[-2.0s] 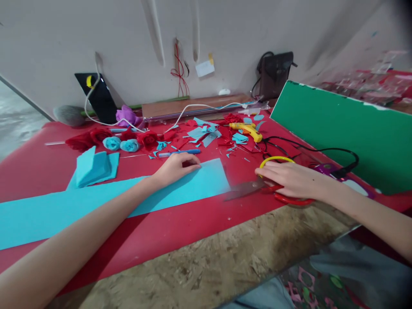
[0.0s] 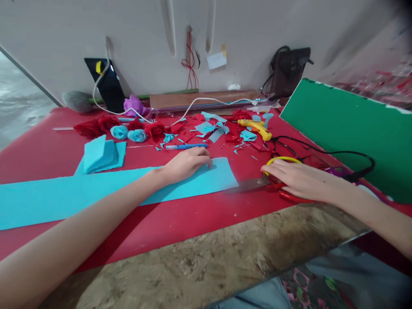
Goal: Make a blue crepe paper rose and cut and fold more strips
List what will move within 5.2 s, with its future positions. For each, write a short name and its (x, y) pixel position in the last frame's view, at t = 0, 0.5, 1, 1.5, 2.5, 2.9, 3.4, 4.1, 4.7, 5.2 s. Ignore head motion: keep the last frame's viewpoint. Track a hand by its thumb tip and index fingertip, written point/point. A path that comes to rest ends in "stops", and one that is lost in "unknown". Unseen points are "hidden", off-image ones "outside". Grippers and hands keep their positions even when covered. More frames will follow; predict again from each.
scissors with red and yellow handles: (268, 182) (265, 183) (266, 179) (262, 181) (263, 182) (264, 182) (261, 184) (257, 186) (250, 190) (241, 189)
left hand: (204, 161)/(211, 166) (204, 161)/(217, 166) (205, 159)/(217, 162) (205, 159)/(216, 163) (211, 171)/(226, 169) stops
right hand: (281, 181)/(262, 173) (279, 181)/(258, 174) (277, 174)/(259, 168) (272, 181)/(256, 170) (273, 175)/(256, 170) (274, 175)/(255, 169) (270, 178)/(253, 171) (269, 180)/(250, 177) (263, 181)/(244, 177) (255, 185)/(235, 178)

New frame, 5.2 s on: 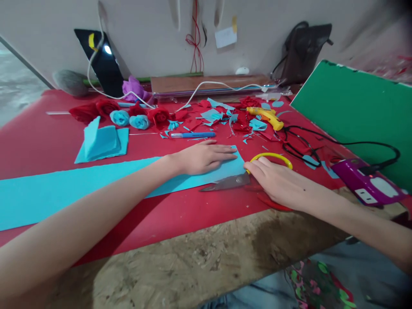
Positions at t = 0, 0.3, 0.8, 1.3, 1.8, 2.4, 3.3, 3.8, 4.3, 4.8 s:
scissors with red and yellow handles: (252, 180) (255, 183) (256, 176) (259, 177) (257, 180) (247, 180) (245, 189) (242, 188) (236, 190) (235, 192)
left hand: (220, 162)/(236, 159) (220, 162)/(236, 158) (230, 157)/(245, 153) stops
right hand: (268, 176)/(246, 169) (268, 179)/(248, 172) (271, 175)/(250, 166) (273, 175)/(252, 165) (270, 177)/(249, 168) (261, 176)/(243, 170) (263, 187)/(242, 180) (257, 187)/(238, 179) (255, 185)/(234, 179) (247, 186)/(233, 179)

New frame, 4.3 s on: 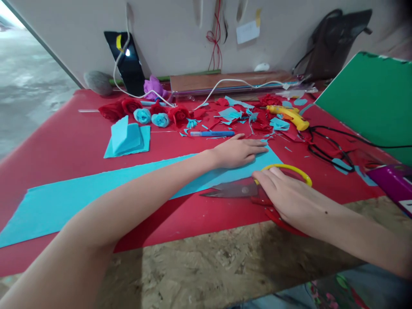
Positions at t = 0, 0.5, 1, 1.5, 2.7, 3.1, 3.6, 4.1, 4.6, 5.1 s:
scissors with red and yellow handles: (259, 191) (258, 194) (256, 195) (254, 195) (251, 201) (265, 196) (275, 190) (276, 191) (276, 191) (278, 185)
long blue crepe paper strip: (164, 176) (164, 176) (164, 176) (164, 176) (164, 176) (164, 176) (178, 175) (178, 180) (180, 183) (175, 174)
right hand: (281, 188)/(257, 180) (273, 188)/(256, 180) (273, 188)/(254, 179) (269, 190)/(253, 179) (279, 196)/(251, 184) (297, 198)/(264, 180) (302, 190)/(271, 175) (303, 193)/(271, 176) (307, 193)/(272, 176) (303, 187)/(276, 171)

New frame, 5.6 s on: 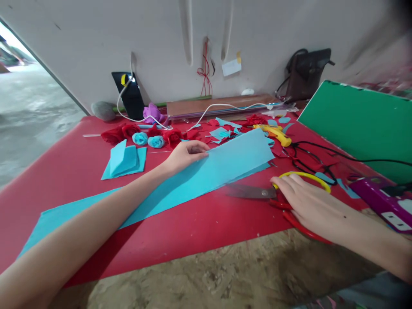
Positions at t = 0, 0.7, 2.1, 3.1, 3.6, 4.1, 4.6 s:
scissors with red and yellow handles: (276, 194) (243, 198) (265, 183) (282, 150) (283, 157) stops
long blue crepe paper strip: (166, 191) (164, 195) (163, 195) (174, 190) (183, 183) (175, 185) (182, 186)
left hand: (209, 155)/(209, 153) (208, 157)/(210, 155) (208, 159)/(212, 155) (253, 146)/(263, 138) (155, 169)/(163, 173) (89, 193)/(103, 196) (84, 199)/(101, 202)
right hand: (293, 198)/(273, 181) (254, 200)/(238, 187) (274, 190)/(258, 173) (282, 157)/(288, 151) (280, 157)/(290, 145) (222, 197)/(209, 182) (229, 195)/(218, 180)

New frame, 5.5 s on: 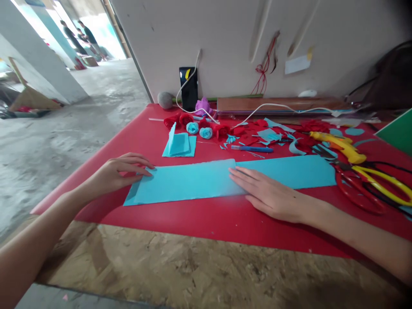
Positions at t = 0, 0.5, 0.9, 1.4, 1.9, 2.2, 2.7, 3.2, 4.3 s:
left hand: (141, 172)/(152, 176) (139, 173)/(152, 177) (140, 174)/(150, 177) (165, 177)/(178, 179) (233, 194)/(236, 164) (233, 195)/(234, 160) (234, 194)/(233, 167) (232, 194)/(234, 165) (230, 193)/(238, 168)

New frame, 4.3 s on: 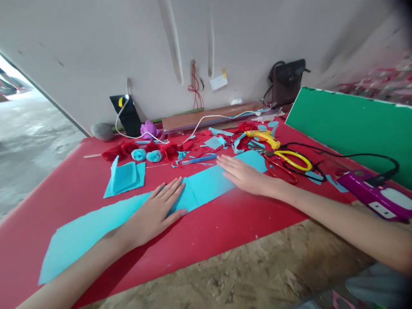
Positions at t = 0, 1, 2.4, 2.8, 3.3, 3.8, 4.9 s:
scissors with red and yellow handles: (277, 156) (276, 160) (241, 230) (241, 236) (239, 232) (240, 236) (242, 235)
left hand: (185, 213)/(188, 184) (178, 218)/(182, 188) (179, 212)/(182, 186) stops
right hand: (222, 181)/(212, 169) (279, 165)/(278, 151) (249, 240)/(244, 213) (251, 249)/(243, 219) (244, 245)/(243, 215) (246, 248)/(242, 218) (248, 250)/(244, 218)

